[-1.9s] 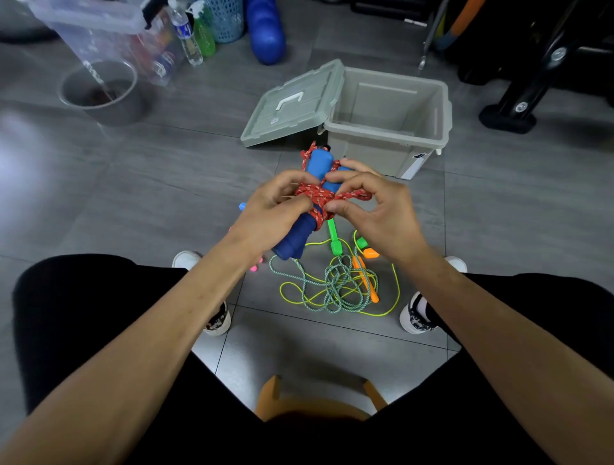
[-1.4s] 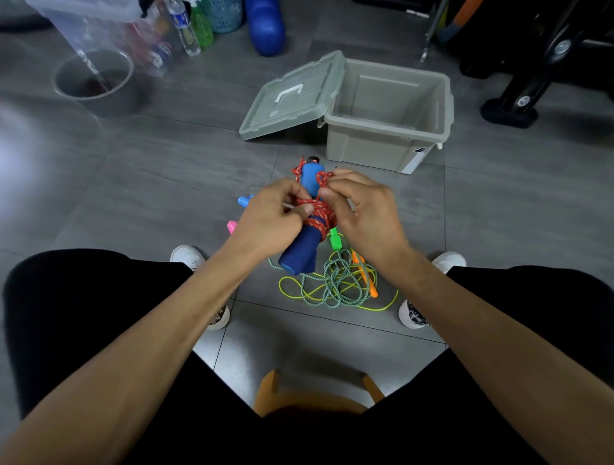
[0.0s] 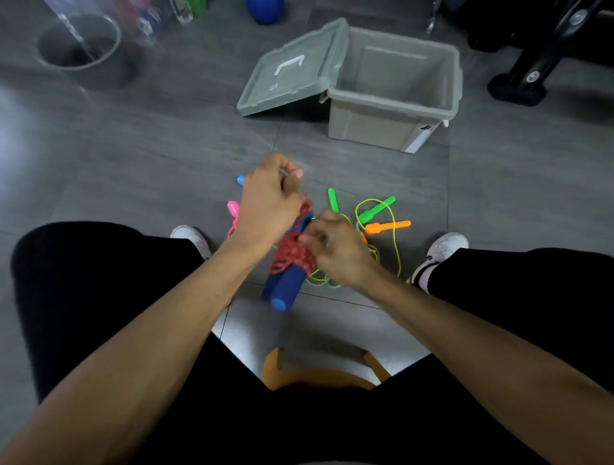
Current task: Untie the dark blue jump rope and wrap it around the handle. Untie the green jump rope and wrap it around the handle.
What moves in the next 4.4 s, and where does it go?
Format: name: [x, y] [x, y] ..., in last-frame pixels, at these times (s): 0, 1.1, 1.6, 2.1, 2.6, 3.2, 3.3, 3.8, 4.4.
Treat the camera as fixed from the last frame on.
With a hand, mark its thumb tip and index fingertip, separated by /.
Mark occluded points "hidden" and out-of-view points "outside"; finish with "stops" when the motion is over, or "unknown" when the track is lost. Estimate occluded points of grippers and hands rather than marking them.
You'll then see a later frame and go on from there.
dark blue jump rope with red cord: [293, 254] [333, 212] [332, 212] [343, 216] [343, 204] [332, 213] [318, 214] [259, 213] [261, 230]
left hand: [294, 173]/[297, 175] [338, 192]/[334, 186] [331, 193]/[329, 195] [339, 193]/[335, 200] [324, 185]/[327, 195] [325, 202]/[327, 213] [311, 201]/[312, 213] [257, 197]/[252, 211] [289, 216]/[296, 215]
right hand: [307, 234]/[311, 241] [343, 182]/[339, 191] [342, 184]/[339, 188] [340, 173]/[350, 178] [357, 167]/[360, 173] [341, 181]/[343, 189] [335, 191]/[339, 203] [313, 214]/[319, 219] [344, 228]/[345, 226]

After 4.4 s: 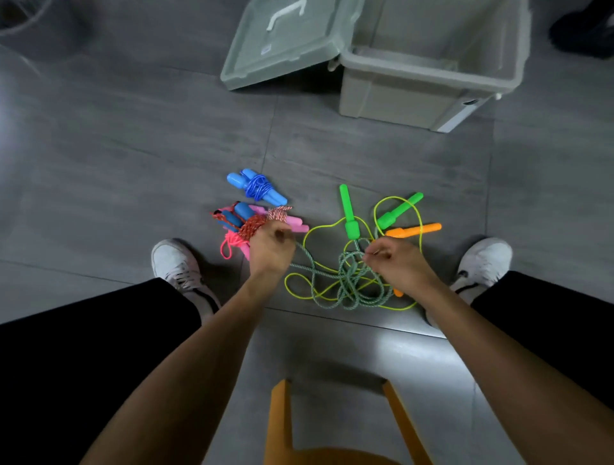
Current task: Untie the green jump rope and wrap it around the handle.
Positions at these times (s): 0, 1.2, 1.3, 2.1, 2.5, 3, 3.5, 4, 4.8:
green jump rope: [353, 267] [353, 256] [350, 254] [370, 250] [355, 216] [354, 242] [353, 216] [362, 247] [332, 226]
left hand: [292, 237]/[301, 236] [316, 256]/[322, 235] [302, 270]/[308, 244] [413, 269]/[407, 248] [332, 153]/[341, 165] [356, 254]/[348, 227] [335, 184]/[340, 174] [369, 265]/[374, 241] [303, 240]/[303, 244]
right hand: [364, 257]/[365, 255] [372, 254]/[374, 268] [374, 254]/[373, 276] [424, 263]/[413, 274] [416, 270]/[413, 290] [439, 243]/[429, 255] [408, 276]/[404, 301] [426, 249]/[410, 249] [438, 244]/[420, 256]

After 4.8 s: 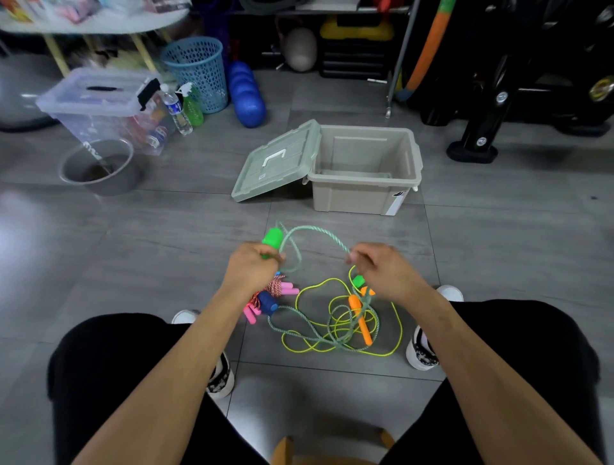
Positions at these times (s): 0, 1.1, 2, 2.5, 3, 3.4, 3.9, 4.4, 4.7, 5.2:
green jump rope: [307, 268] [323, 275] [310, 267] [328, 275] [332, 272] [306, 263] [326, 271] [316, 281] [318, 268] [311, 275]
left hand: [284, 262]/[285, 267] [313, 266]/[315, 250] [286, 244]/[290, 247] [325, 269]/[324, 257] [333, 267]/[328, 266] [284, 247]/[288, 248] [316, 253]/[319, 251] [306, 278]/[306, 269] [307, 242]/[311, 242] [302, 261]/[304, 259]
right hand: [354, 252]/[347, 261] [340, 249]/[335, 260] [336, 265]/[335, 270] [337, 256]/[336, 265] [344, 253]/[338, 262] [357, 257]/[353, 270] [340, 260]/[337, 269] [335, 259]/[331, 270] [339, 260]/[341, 270] [326, 264]/[325, 268]

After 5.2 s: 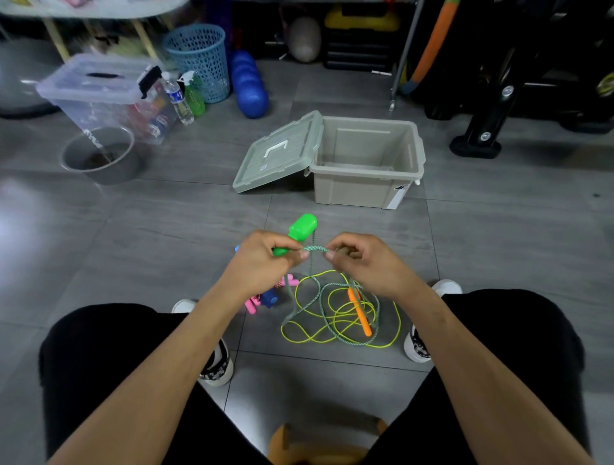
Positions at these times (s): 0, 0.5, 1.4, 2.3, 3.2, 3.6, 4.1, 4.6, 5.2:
green jump rope: [312, 264] [307, 271] [326, 266] [312, 252] [315, 271] [309, 275] [306, 274] [319, 268] [325, 270]
left hand: [303, 249]/[304, 248] [293, 264]/[294, 259] [328, 265]/[328, 259] [294, 229]/[296, 231] [319, 267]/[320, 261] [288, 265]/[287, 260] [274, 256]/[267, 259] [307, 252]/[305, 250] [322, 246]/[324, 245]
right hand: [327, 253]/[325, 257] [336, 247]/[335, 258] [333, 251]/[340, 265] [347, 248]/[344, 262] [340, 255]/[340, 267] [346, 253]/[346, 262] [351, 254]/[352, 263] [345, 258]/[348, 267] [348, 258]/[351, 269]

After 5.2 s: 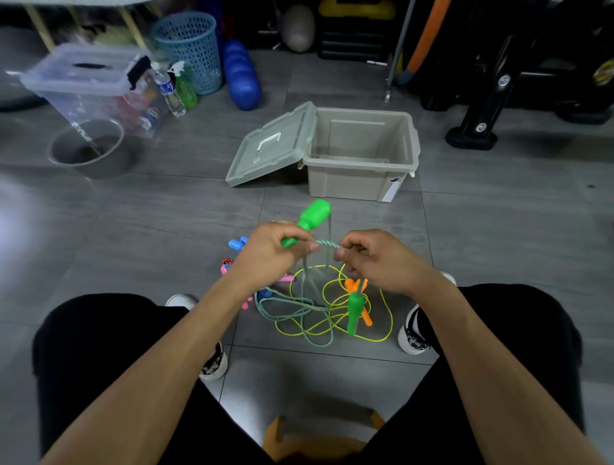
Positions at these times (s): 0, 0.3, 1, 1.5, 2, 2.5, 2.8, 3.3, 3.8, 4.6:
green jump rope: [315, 264] [305, 261] [307, 265] [314, 260] [316, 264] [320, 252] [290, 231] [274, 240] [321, 267] [305, 237]
left hand: [311, 239]/[314, 238] [289, 245]/[292, 242] [289, 226]/[287, 208] [317, 242]/[316, 244] [321, 248]/[320, 266] [333, 249]/[310, 277] [305, 246]/[289, 249] [289, 229]/[285, 235] [316, 235]/[305, 285] [318, 264]/[304, 257]
right hand: [337, 251]/[341, 262] [345, 246]/[343, 257] [340, 246]/[344, 239] [345, 226]/[345, 223] [326, 222]/[335, 245] [343, 209]/[341, 236] [332, 232]/[324, 240] [296, 289]/[296, 286] [324, 264]/[335, 259] [341, 245]/[340, 254]

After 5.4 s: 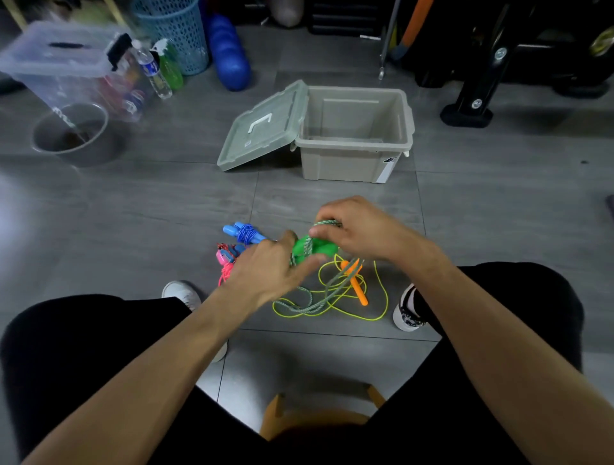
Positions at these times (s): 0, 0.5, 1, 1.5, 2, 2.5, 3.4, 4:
green jump rope: [310, 249] [300, 241] [279, 232] [317, 260] [282, 229] [307, 252] [284, 213] [322, 260]
left hand: [320, 257]/[287, 253] [295, 247]/[291, 249] [287, 239]/[268, 226] [325, 267]/[310, 243] [274, 226]/[280, 232] [310, 259]/[297, 240] [280, 218]/[280, 221] [309, 264]/[314, 249]
right hand: [308, 233]/[319, 234] [332, 226]/[331, 238] [305, 254]/[318, 265] [313, 239]/[330, 237] [330, 230]/[325, 244] [315, 230]/[325, 239] [304, 254]/[317, 260] [315, 242]/[321, 244]

